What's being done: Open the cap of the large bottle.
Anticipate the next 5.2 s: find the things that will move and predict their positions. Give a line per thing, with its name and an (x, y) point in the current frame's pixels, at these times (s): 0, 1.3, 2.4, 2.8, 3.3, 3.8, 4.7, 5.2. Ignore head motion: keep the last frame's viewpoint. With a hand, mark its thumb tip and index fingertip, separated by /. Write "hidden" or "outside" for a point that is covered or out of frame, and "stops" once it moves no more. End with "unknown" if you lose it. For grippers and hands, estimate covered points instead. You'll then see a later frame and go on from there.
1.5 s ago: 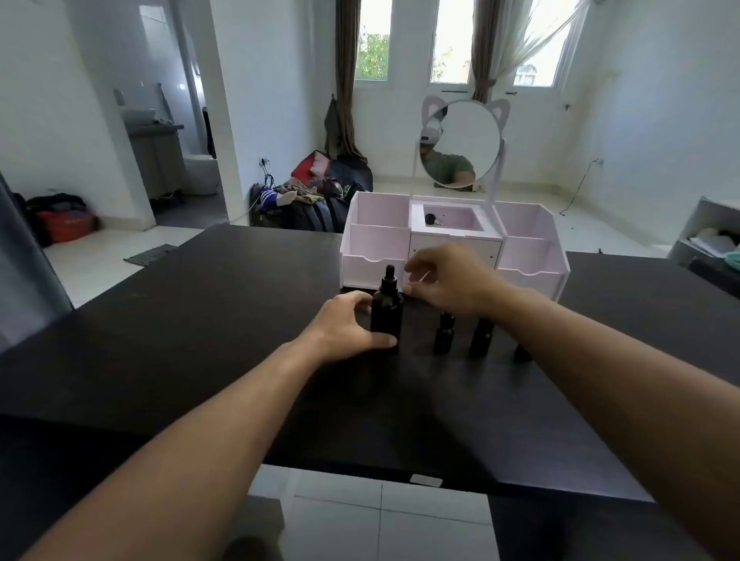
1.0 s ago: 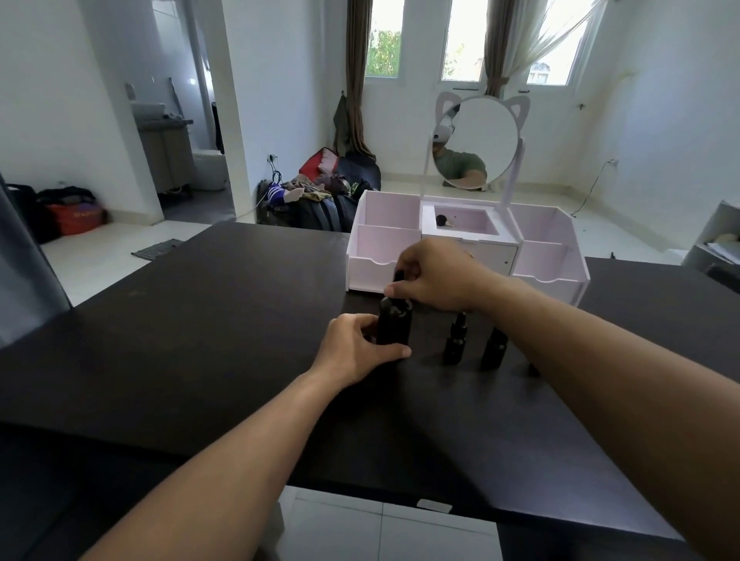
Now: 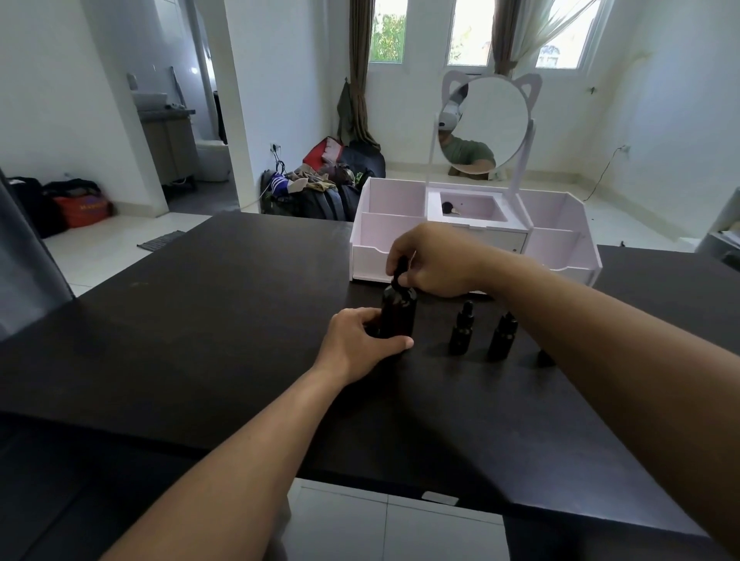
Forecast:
small dark glass bottle: (460, 339) (460, 339) (460, 339) (460, 339) (457, 345) (421, 361) (404, 361) (405, 361)
small black dropper cap with glass pipette: (466, 315) (466, 315) (466, 315) (466, 315) (462, 320) (427, 337) (408, 335) (409, 336)
left hand: (413, 342)/(396, 320) (409, 337)/(391, 313) (408, 339)/(380, 311) (412, 356)/(395, 355) (459, 350)/(443, 337) (435, 363)/(421, 361) (417, 367)/(400, 359) (417, 370)/(403, 358)
right hand: (399, 277)/(387, 275) (410, 276)/(380, 265) (403, 277)/(381, 221) (463, 310)/(448, 291) (471, 309)/(456, 307) (429, 326)/(419, 321) (396, 338)/(420, 343) (414, 328)/(400, 327)

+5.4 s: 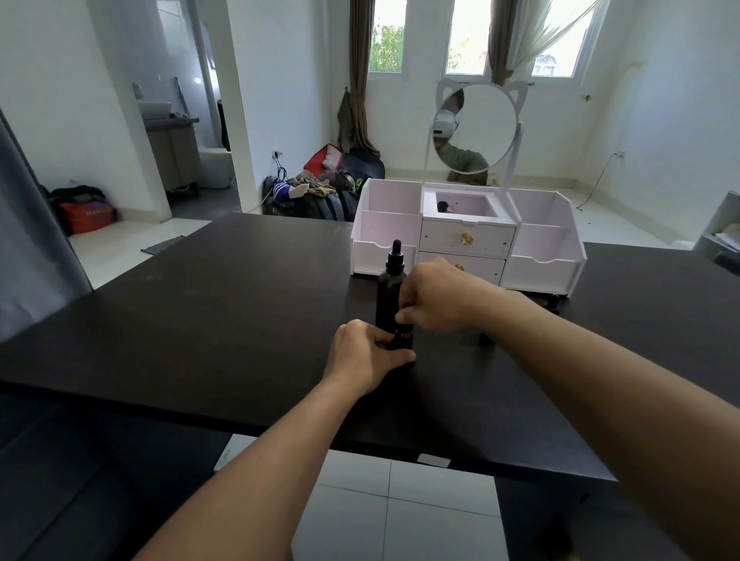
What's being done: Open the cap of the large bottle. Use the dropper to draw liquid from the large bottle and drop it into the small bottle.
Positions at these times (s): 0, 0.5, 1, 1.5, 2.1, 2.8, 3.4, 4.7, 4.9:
small black dropper cap with glass pipette: (406, 317) (405, 316) (404, 315) (402, 312) (409, 290) (443, 291) (433, 324) (424, 332) (424, 332)
right hand: (398, 314)/(402, 318) (400, 315)/(392, 314) (403, 315)/(390, 314) (395, 314)/(389, 309) (408, 297)/(389, 294) (442, 286)/(437, 285) (422, 329)/(423, 313) (391, 238)/(391, 242) (390, 240)/(391, 241)

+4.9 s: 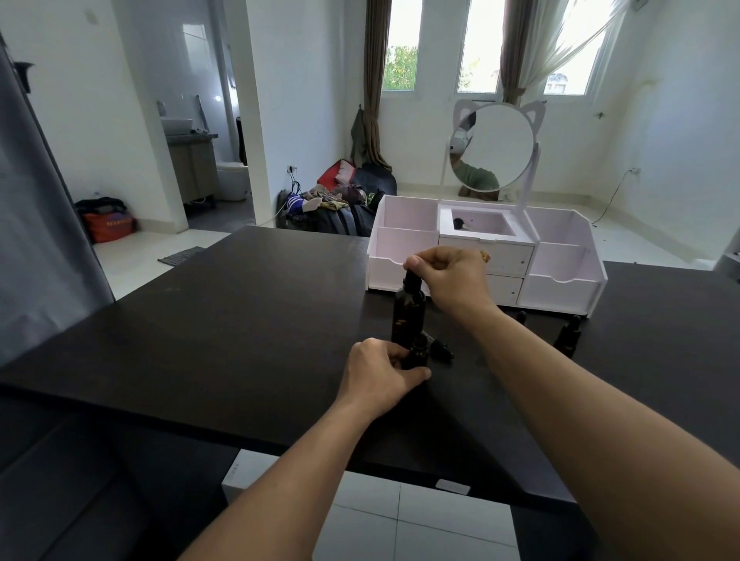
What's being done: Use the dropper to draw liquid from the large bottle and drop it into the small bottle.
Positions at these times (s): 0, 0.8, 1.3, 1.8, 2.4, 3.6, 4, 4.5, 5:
large black dropper cap with glass pipette: (413, 278) (424, 209) (434, 252) (431, 274) (444, 217) (414, 256) (414, 250) (436, 198) (435, 259)
right hand: (407, 257)/(408, 259) (419, 186)/(415, 191) (427, 229)/(426, 236) (421, 251)/(424, 257) (441, 191)/(438, 201) (408, 235)/(405, 243) (408, 228)/(405, 236) (428, 165)/(430, 179) (423, 233)/(434, 246)

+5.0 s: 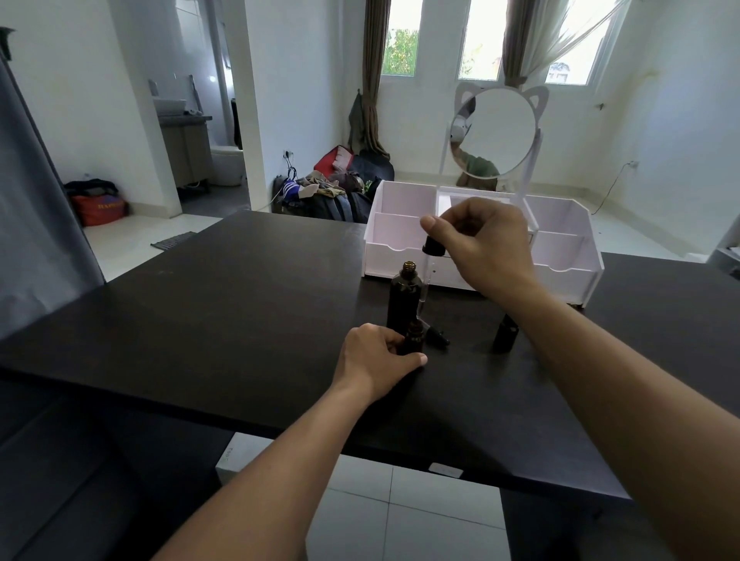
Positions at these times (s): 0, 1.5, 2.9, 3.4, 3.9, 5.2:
large black dropper cap with glass pipette: (435, 243) (441, 192) (421, 226) (445, 203) (434, 253) (446, 188)
right hand: (422, 216)/(433, 230) (438, 162)/(441, 176) (418, 205)/(415, 210) (442, 176)/(440, 185) (428, 228)/(427, 233) (443, 157)/(442, 169)

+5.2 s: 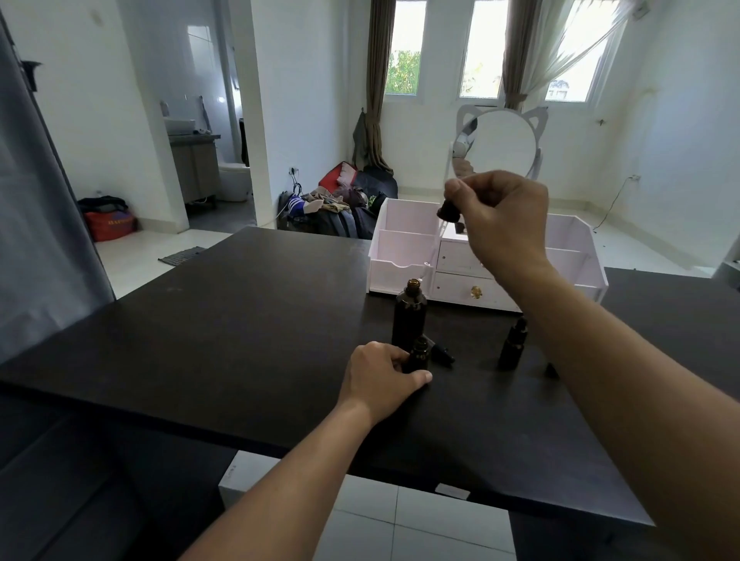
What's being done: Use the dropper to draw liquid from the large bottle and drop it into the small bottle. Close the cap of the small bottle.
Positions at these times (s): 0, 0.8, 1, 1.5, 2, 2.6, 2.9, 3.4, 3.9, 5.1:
large black dropper cap with glass pipette: (450, 209) (420, 258) (420, 256) (438, 204) (437, 258) (435, 275) (436, 269) (439, 208) (415, 265) (415, 282)
small black dropper cap with glass pipette: (442, 355) (442, 355) (442, 355) (442, 355) (442, 355) (442, 355) (442, 355) (442, 355) (442, 355) (453, 341)
right hand: (447, 180)/(446, 192) (413, 236)/(412, 248) (412, 234)/(410, 246) (434, 175)/(431, 187) (429, 235)/(428, 243) (427, 250)/(429, 257) (428, 246)/(429, 252) (433, 180)/(432, 190) (407, 243)/(411, 250) (448, 342)/(451, 333)

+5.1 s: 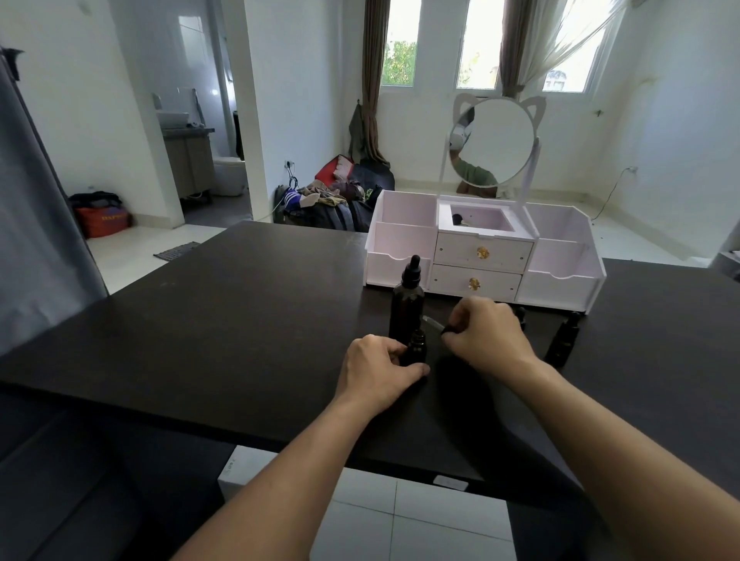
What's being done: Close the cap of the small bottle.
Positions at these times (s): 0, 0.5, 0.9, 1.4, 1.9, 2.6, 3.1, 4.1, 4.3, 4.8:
small dark glass bottle: (414, 354) (414, 354) (413, 354) (413, 354) (413, 355) (413, 355) (415, 357) (419, 358) (423, 356) (467, 348)
small black dropper cap with glass pipette: (450, 332) (451, 308) (430, 309) (418, 326) (418, 328) (418, 330) (420, 331) (423, 334) (428, 333) (471, 326)
left hand: (428, 363)/(414, 356) (425, 362)/(410, 350) (425, 362)/(410, 352) (425, 362)/(411, 352) (424, 363)/(412, 357) (424, 364)/(413, 354) (427, 365)/(414, 355) (431, 366)/(420, 357) (435, 362)/(421, 358) (476, 353)/(457, 348)
right hand: (445, 333)/(448, 325) (445, 307)/(438, 303) (429, 318)/(411, 304) (428, 330)/(404, 323) (405, 333)/(417, 327) (416, 338)/(406, 320) (414, 336)/(405, 325) (435, 362)/(434, 325) (475, 394)/(467, 360) (510, 408)/(512, 366)

